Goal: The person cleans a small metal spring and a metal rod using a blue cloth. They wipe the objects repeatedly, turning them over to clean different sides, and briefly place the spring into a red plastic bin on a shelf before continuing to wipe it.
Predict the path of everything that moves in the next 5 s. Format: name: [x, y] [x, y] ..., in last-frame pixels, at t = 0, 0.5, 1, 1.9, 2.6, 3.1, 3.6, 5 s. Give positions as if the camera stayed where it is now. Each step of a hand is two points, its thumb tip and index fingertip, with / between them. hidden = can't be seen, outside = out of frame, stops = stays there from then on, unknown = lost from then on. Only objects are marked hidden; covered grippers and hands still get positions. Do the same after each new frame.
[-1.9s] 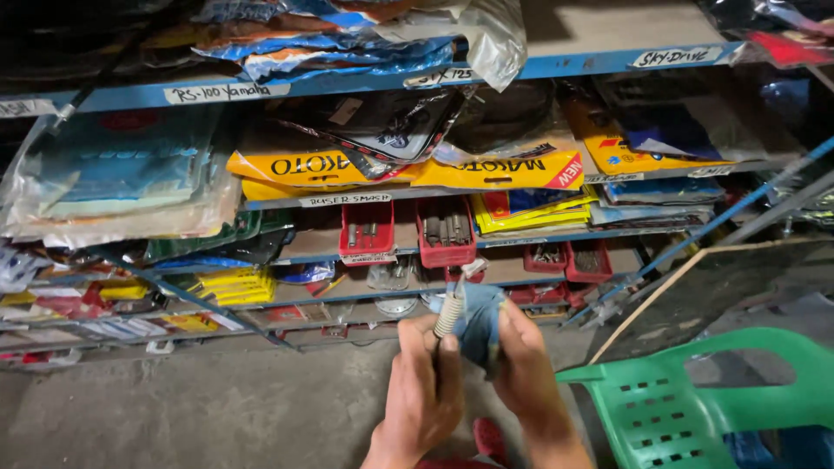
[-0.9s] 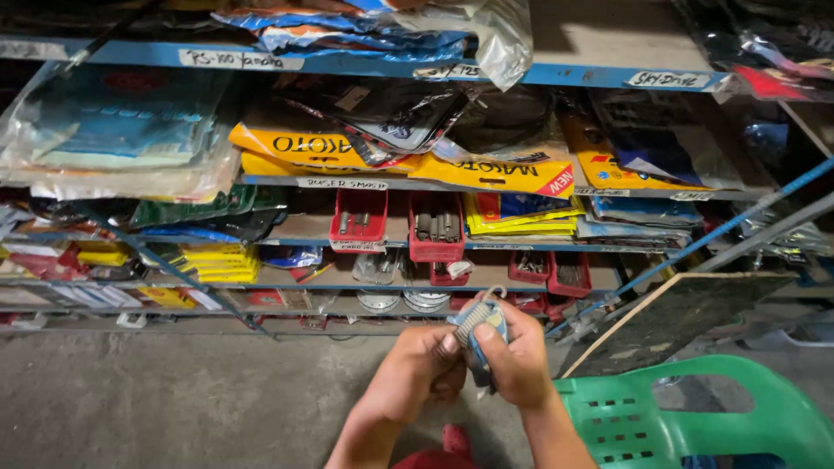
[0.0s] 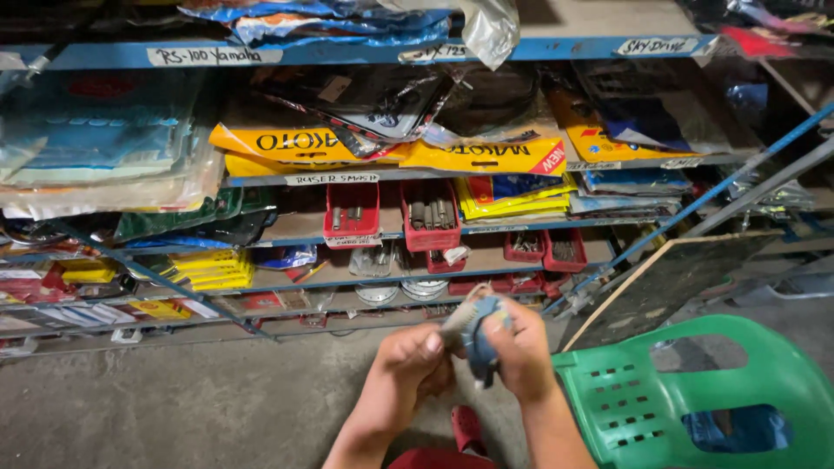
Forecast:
blue cloth: [482, 336] [497, 319] [491, 319] [468, 333] [471, 333] [472, 304] [461, 312] [471, 326]
metal spring with hooked ends: [460, 320] [465, 337] [441, 311] [449, 304] [449, 307] [446, 291] [448, 294] [502, 293]
left hand: [438, 337]/[455, 358] [450, 365]/[443, 373] [435, 341]/[450, 327] [436, 349]/[433, 330] [436, 330]/[439, 355] [442, 312]/[457, 324] [445, 320]/[458, 314] [462, 363]/[453, 331]
right hand: [490, 327]/[471, 306] [486, 315]/[486, 319] [527, 286]/[489, 283] [465, 349]/[450, 323] [473, 348]/[458, 310] [486, 301]/[457, 308] [482, 296]/[449, 276] [499, 300]/[471, 304]

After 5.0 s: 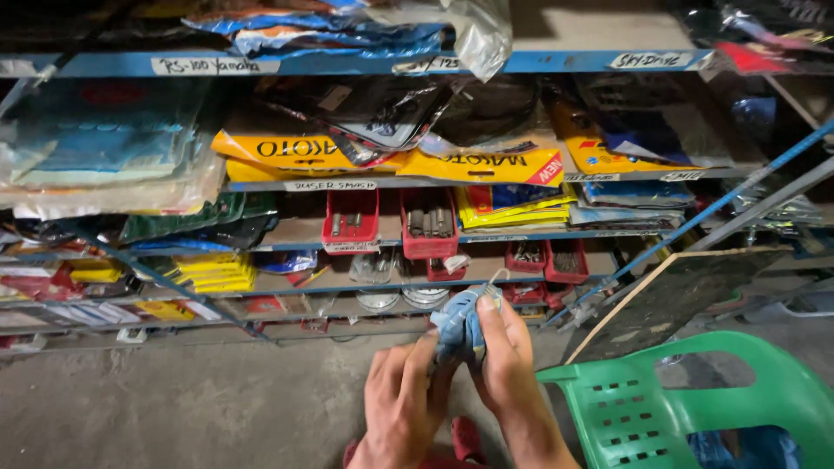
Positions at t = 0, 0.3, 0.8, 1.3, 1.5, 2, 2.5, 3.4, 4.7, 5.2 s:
blue cloth: [457, 328] [458, 326] [450, 334] [439, 369] [440, 372] [447, 357] [433, 350] [455, 364] [460, 370] [463, 376]
metal spring with hooked ends: [489, 297] [488, 299] [478, 315] [448, 332] [435, 335] [417, 314] [413, 315] [439, 297] [444, 302] [447, 309]
left hand: [447, 365]/[437, 333] [447, 364]/[448, 348] [432, 348]/[438, 379] [441, 316]/[443, 312] [429, 307]/[440, 310] [401, 290]/[414, 289] [398, 289]/[406, 286] [424, 272]/[434, 273] [433, 289]/[444, 269] [435, 292]/[450, 277]
right hand: [486, 303]/[459, 307] [485, 304]/[461, 312] [469, 326]/[449, 313] [444, 338]/[423, 341] [454, 333]/[429, 342] [452, 384]/[455, 318] [451, 337]/[433, 308] [461, 321]/[431, 315] [474, 337]/[472, 339] [479, 334]/[449, 326]

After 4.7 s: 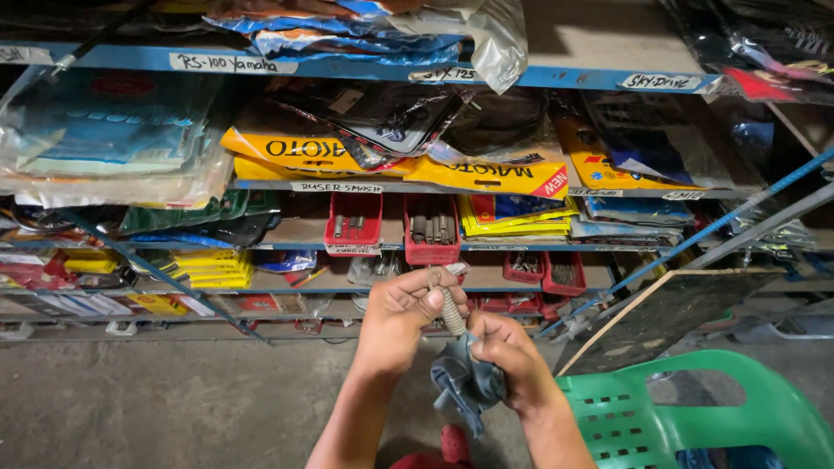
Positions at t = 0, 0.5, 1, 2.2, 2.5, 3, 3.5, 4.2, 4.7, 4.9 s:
blue cloth: [465, 382] [469, 387] [466, 392] [456, 335] [460, 331] [490, 315] [444, 353] [474, 335] [467, 337] [461, 340]
metal spring with hooked ends: [451, 313] [455, 320] [445, 312] [401, 306] [401, 317] [403, 320] [405, 300] [420, 308] [413, 301] [415, 302]
left hand: [442, 299]/[452, 280] [444, 303]/[459, 288] [442, 292]/[446, 282] [398, 311]/[381, 296] [432, 324]/[426, 299] [399, 294]/[411, 278] [390, 268]/[402, 269] [409, 279]/[416, 276] [395, 273]/[421, 270] [398, 272]/[428, 273]
right hand: [480, 349]/[477, 351] [485, 345]/[455, 337] [475, 351]/[445, 335] [462, 336]/[473, 315] [468, 330]/[477, 300] [489, 310]/[487, 290] [439, 359]/[426, 327] [456, 342]/[461, 304] [457, 341]/[452, 306] [453, 344]/[444, 310]

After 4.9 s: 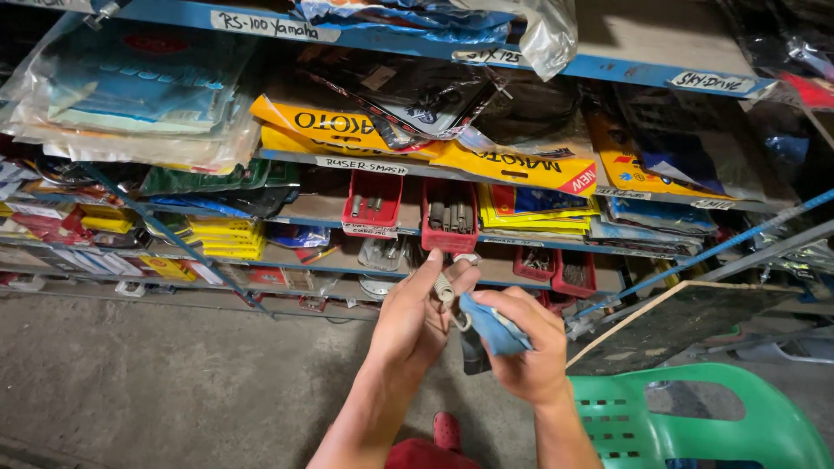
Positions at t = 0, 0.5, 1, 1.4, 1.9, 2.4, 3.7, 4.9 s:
blue cloth: [490, 331] [478, 330] [500, 322] [476, 338] [503, 323] [467, 325] [477, 336] [479, 342]
metal spring with hooked ends: [443, 288] [444, 289] [434, 291] [448, 302] [418, 285] [413, 291] [411, 310] [410, 286]
left hand: [429, 257]/[457, 261] [431, 257]/[440, 265] [417, 263]/[411, 273] [440, 271]/[431, 285] [400, 265]/[390, 272] [419, 285]/[389, 285] [409, 303]/[390, 288] [396, 267]/[397, 260]
right hand: [479, 333]/[476, 299] [474, 326]/[459, 299] [493, 327]/[482, 295] [463, 343]/[454, 325] [503, 313]/[505, 291] [466, 327]/[465, 290] [484, 318]/[479, 305] [488, 316]/[476, 298]

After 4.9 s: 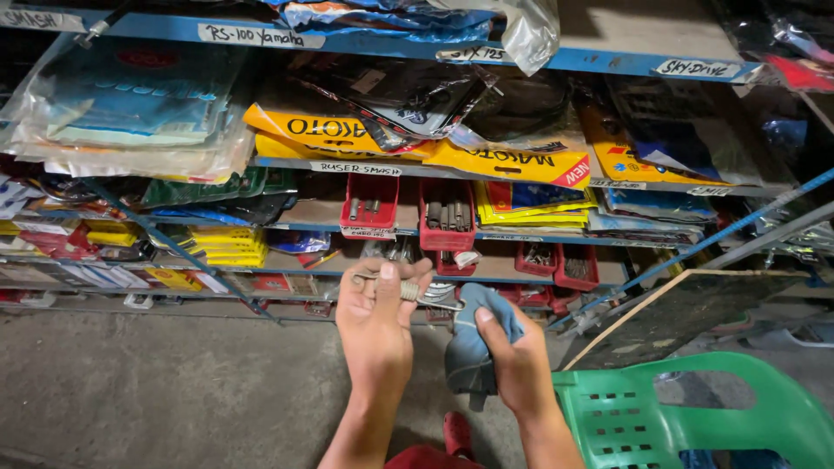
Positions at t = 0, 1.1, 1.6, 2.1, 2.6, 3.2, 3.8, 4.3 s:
blue cloth: [476, 341] [506, 308] [496, 304] [501, 310] [482, 321] [484, 320] [490, 299] [485, 292]
metal spring with hooked ends: [401, 289] [442, 299] [458, 306] [448, 299] [443, 306] stops
left hand: [386, 272]/[388, 264] [451, 322]/[456, 279] [465, 321]/[470, 276] [457, 316]/[457, 283] [453, 319]/[458, 280] [450, 316]/[462, 300] [455, 322]/[462, 312] [449, 318]/[456, 305]
right hand: [483, 316]/[471, 298] [513, 300]/[505, 286] [500, 309]/[485, 264] [489, 305]/[492, 273] [476, 323]/[462, 286] [474, 329]/[468, 296] [470, 296]/[469, 291] [474, 295]/[463, 284]

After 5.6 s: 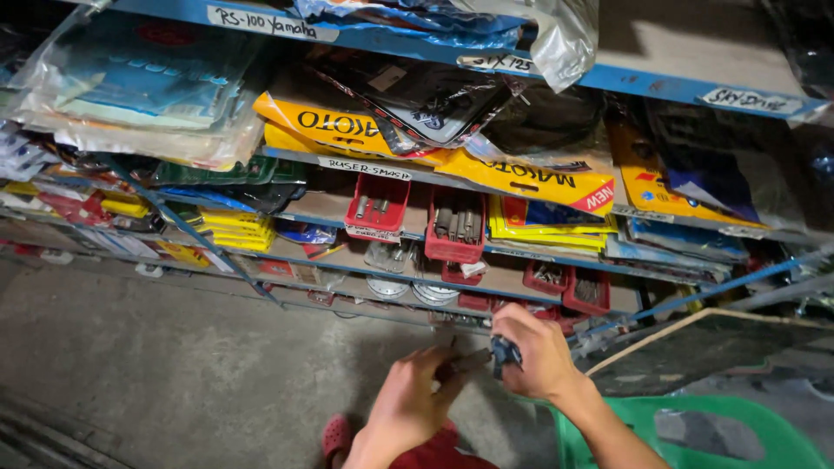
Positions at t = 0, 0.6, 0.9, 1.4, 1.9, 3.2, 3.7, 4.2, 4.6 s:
blue cloth: [504, 353] [454, 281] [370, 253] [401, 254] [477, 266] [447, 263] [449, 312] [463, 318] [515, 330]
metal spring with hooked ends: [472, 361] [374, 278] [352, 198] [372, 203] [389, 207] stops
metal spring with long rod hook: hidden hidden hidden hidden hidden [438, 240] [476, 296] [494, 296] [544, 297]
left hand: [463, 381]/[465, 361] [341, 304]/[341, 294] [342, 217]/[346, 214] [389, 230]/[390, 229] [466, 243]/[453, 245] [413, 280]/[415, 278] [427, 339]/[423, 324] [444, 347]/[437, 360] [499, 357]/[501, 382]
right hand: [506, 359]/[496, 336] [462, 277]/[456, 258] [384, 250]/[370, 219] [407, 255]/[409, 226] [478, 260]/[487, 247] [470, 252]/[454, 256] [470, 308]/[462, 290] [483, 321]/[481, 292] [539, 327]/[525, 300]

